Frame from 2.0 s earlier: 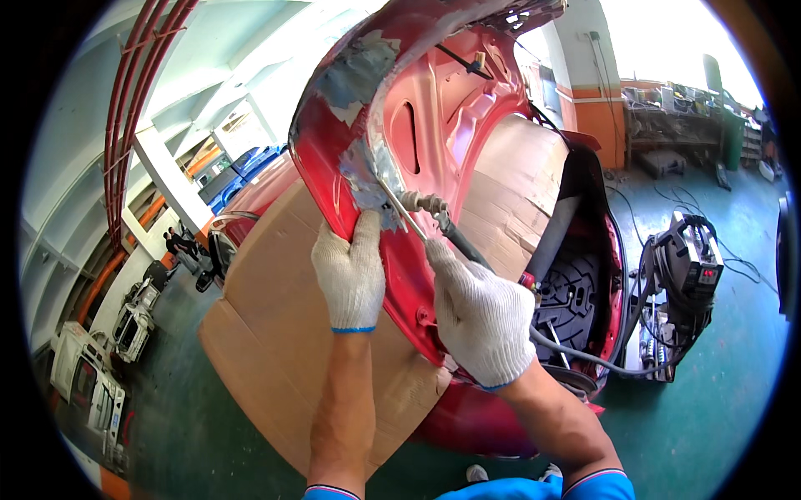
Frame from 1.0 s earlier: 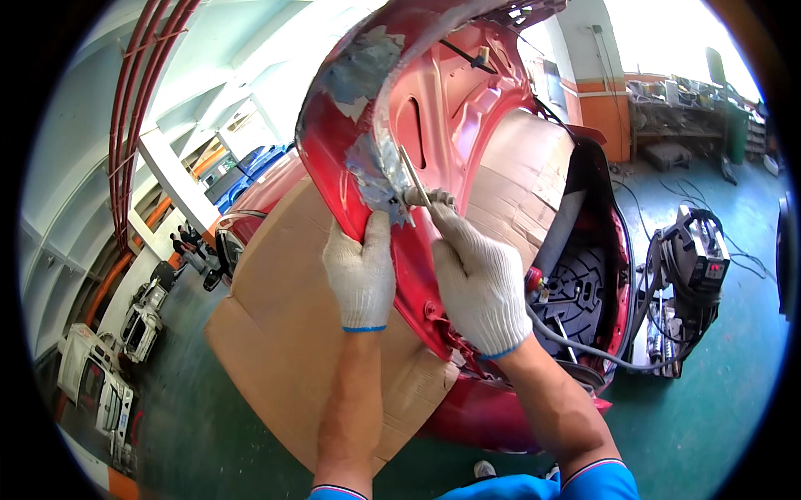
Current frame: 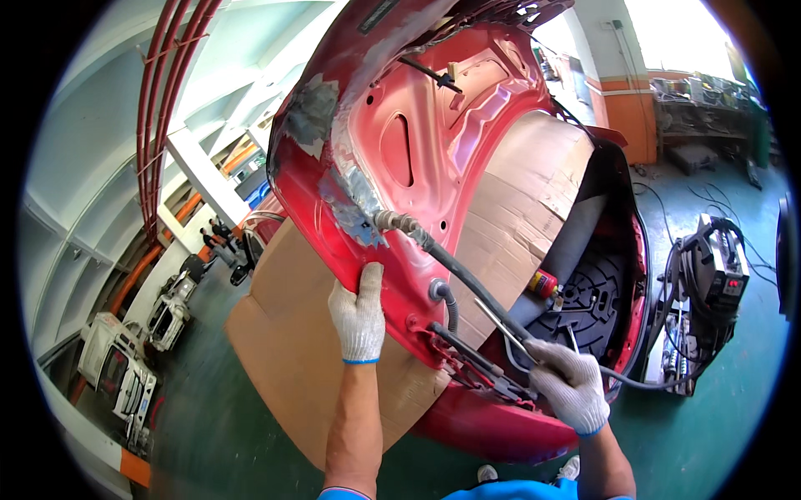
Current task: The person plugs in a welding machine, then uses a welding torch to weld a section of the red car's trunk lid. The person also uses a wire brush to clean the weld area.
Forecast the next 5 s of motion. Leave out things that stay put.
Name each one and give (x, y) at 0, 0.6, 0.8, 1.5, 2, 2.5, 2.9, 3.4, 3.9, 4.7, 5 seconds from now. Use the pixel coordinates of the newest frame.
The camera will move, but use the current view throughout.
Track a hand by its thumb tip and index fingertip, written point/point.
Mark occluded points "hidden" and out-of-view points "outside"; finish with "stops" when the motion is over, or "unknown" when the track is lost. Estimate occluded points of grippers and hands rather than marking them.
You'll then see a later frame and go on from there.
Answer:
thin metal rod tool: (506, 330) (466, 287) (407, 237) (388, 240) (386, 234) (387, 235) (386, 234) (385, 235) (381, 223) (371, 231) (365, 235)
left hand: (374, 263)/(370, 261) (361, 276)/(366, 277) (368, 275)/(372, 275) (375, 272)/(380, 270) (375, 272)/(379, 265) (375, 272)/(380, 268) stops
right hand: (535, 374)/(528, 349) (517, 347)/(506, 312) (455, 300)/(441, 256) (418, 314)/(415, 270) (409, 305)/(406, 267) (405, 311)/(405, 270) (405, 306)/(404, 268) (405, 307)/(402, 268) (403, 297)/(399, 259) (384, 293)/(385, 254) (377, 296)/(381, 259)

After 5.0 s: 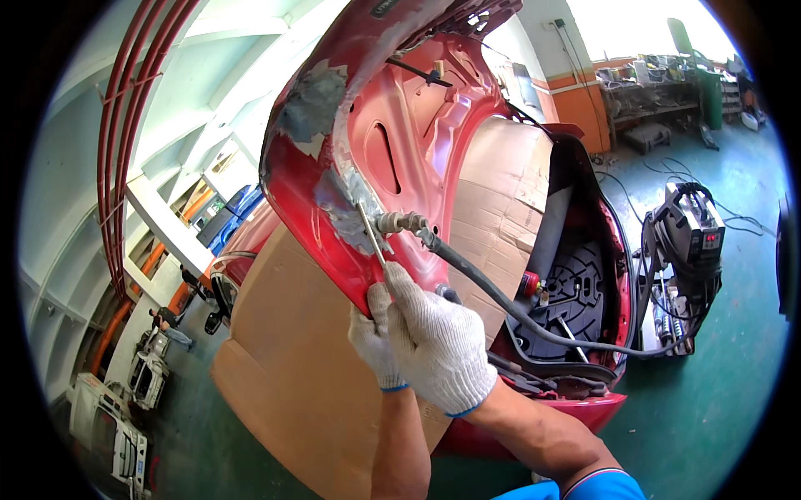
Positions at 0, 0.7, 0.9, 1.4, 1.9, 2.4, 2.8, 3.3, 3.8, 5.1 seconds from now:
thin metal rod tool: (373, 237) (387, 207) (466, 317) (693, 372) (707, 251) hidden hidden hidden hidden hidden
black welding gun with sleeved cable: (676, 209) (676, 209) (676, 209) (676, 209) (676, 209) (676, 209) (676, 209) (676, 209) (684, 195) (750, 406)
left hand: (373, 287)/(381, 281) (375, 282)/(379, 278) (376, 283)/(374, 280) (360, 323)/(346, 321) (442, 374)/(412, 372) (632, 350)/(629, 344) (625, 357)/(620, 352) (679, 291)/(675, 289) (698, 330)/(692, 330) (673, 324)/(661, 319)
right hand: (395, 303)/(394, 261) (424, 274)/(413, 232) (514, 358)/(503, 321) (690, 382)/(690, 384) (715, 266)/(713, 262) (701, 222)/(701, 222) (715, 281)/(713, 277) (689, 235)/(691, 229) (687, 202)/(687, 203) (751, 401)/(747, 416)

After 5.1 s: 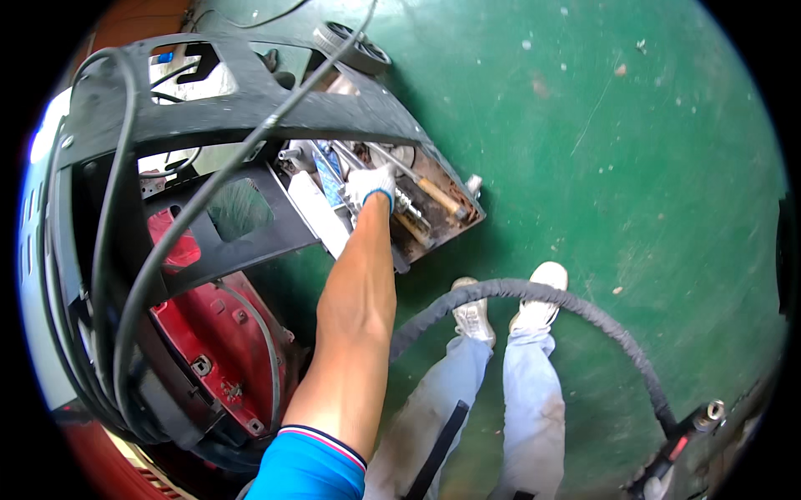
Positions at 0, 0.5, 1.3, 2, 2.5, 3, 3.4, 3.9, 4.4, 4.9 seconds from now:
black welding gun with sleeved cable: (673, 447) outside hidden hidden hidden hidden hidden hidden hidden hidden
chrome slide hammer with copper tip: (390, 200) (458, 370) outside outside outside outside outside outside outside outside
left hand: (389, 168)/(361, 177) (456, 333)/(467, 364) unknown
right hand: (651, 481)/(673, 444) outside unknown

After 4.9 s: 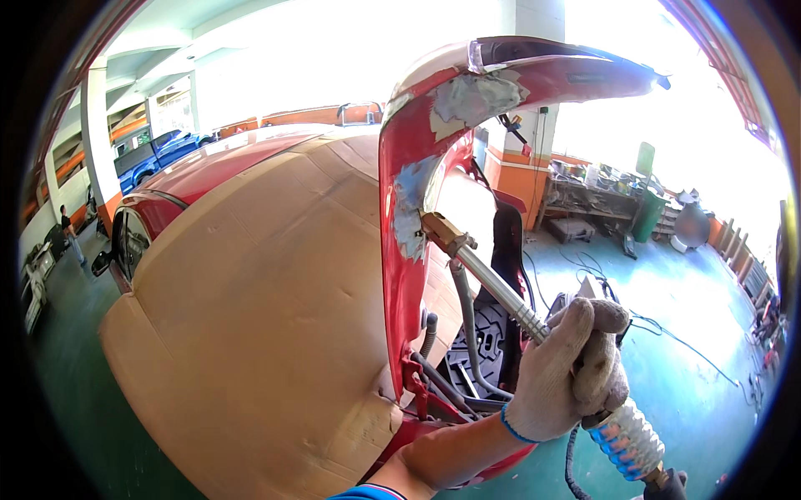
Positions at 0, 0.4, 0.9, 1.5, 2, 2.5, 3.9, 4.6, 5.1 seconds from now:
black welding gun with sleeved cable: (666, 489) (666, 497) outside outside outside outside outside outside hidden
chrome slide hammer with copper tip: (546, 337) (545, 343) (547, 350) (557, 355) (556, 366) (551, 377) (562, 351) (571, 341) (574, 376)
left hand: (564, 301)/(621, 311) (550, 301)/(620, 301) (578, 326)/(631, 322) (579, 342)/(618, 308) (586, 374)/(629, 355) (628, 405)/(656, 371) (634, 361)/(657, 344) (617, 324)/(637, 306) (658, 408)/(686, 388)

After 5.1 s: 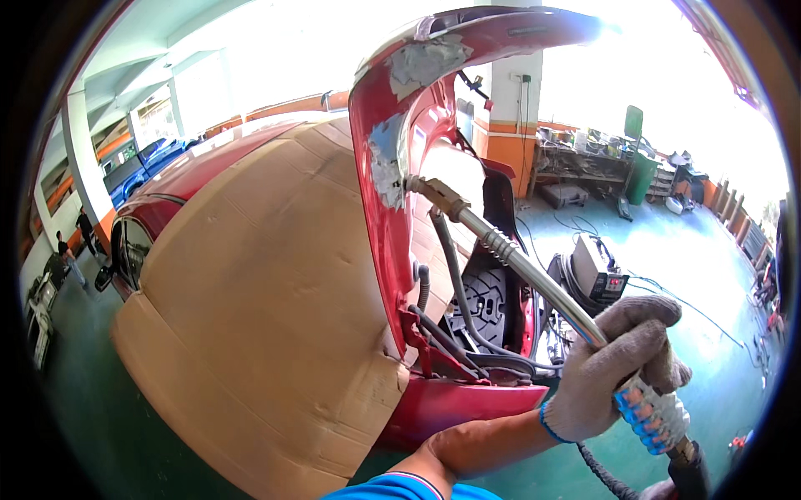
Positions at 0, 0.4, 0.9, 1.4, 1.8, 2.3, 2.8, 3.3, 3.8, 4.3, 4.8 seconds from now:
black welding gun with sleeved cable: (690, 476) (677, 456) (677, 451) (701, 447) (702, 443) (700, 464) (690, 450) (714, 429) (723, 418) (725, 455) (685, 454)
chrome slide hammer with copper tip: (566, 307) (551, 280) (548, 271) (559, 270) (554, 259) (572, 297) (562, 271) (570, 259) (572, 258) (598, 288) (559, 282)
left hand: (650, 325)/(675, 306) (611, 280)/(638, 265) (611, 275)/(636, 262) (619, 260)/(642, 246) (581, 229)/(607, 225) (640, 289)/(664, 277) (626, 269)/(646, 259) (638, 253)/(651, 243) (632, 236)/(645, 225) (670, 288)/(689, 273) (624, 280)/(645, 267)
right hand: outside/(667, 463) outside/(661, 459) (657, 495)/(661, 455) (688, 496)/(683, 462) (692, 490)/(688, 445) unknown

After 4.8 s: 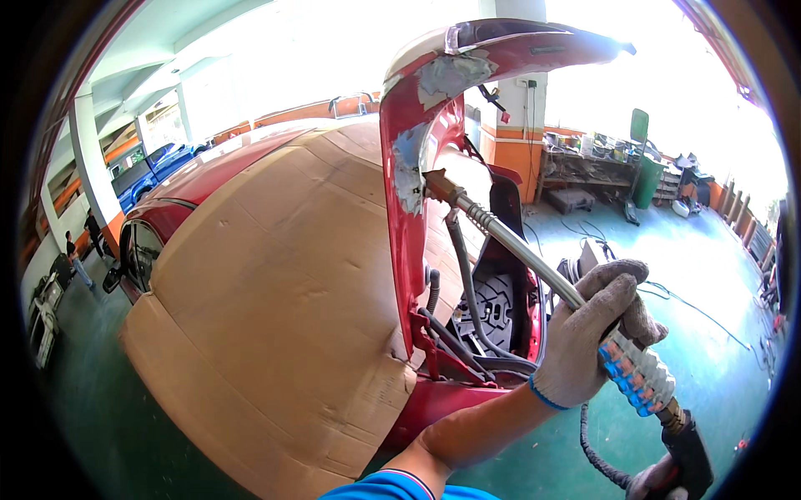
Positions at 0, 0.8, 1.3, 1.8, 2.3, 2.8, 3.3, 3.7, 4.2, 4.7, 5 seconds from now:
black welding gun with sleeved cable: (688, 451) (683, 448) (686, 451) (686, 445) (688, 445) (686, 453) (687, 446) (697, 433) (704, 421) (716, 441) (701, 459)
chrome slide hammer with copper tip: (558, 285) (552, 281) (551, 284) (538, 276) (537, 277) (554, 283) (553, 277) (555, 272) (559, 267) (578, 291) (582, 298)
left hand: (620, 280)/(641, 267) (611, 277)/(633, 264) (607, 277)/(632, 265) (596, 269)/(617, 255) (586, 277)/(604, 259) (615, 282)/(636, 271) (613, 275)/(633, 264) (618, 267)/(636, 256) (619, 256)/(634, 246) (634, 280)/(651, 266) (650, 297)/(671, 284)
right hand: (679, 496)/(675, 454) (677, 489)/(668, 455) (678, 493)/(662, 468) (681, 486)/(668, 443) (690, 489)/(670, 458) (681, 491)/(671, 455) (683, 483)/(663, 461) (700, 468)/(674, 450) (713, 453)/(688, 423) unknown

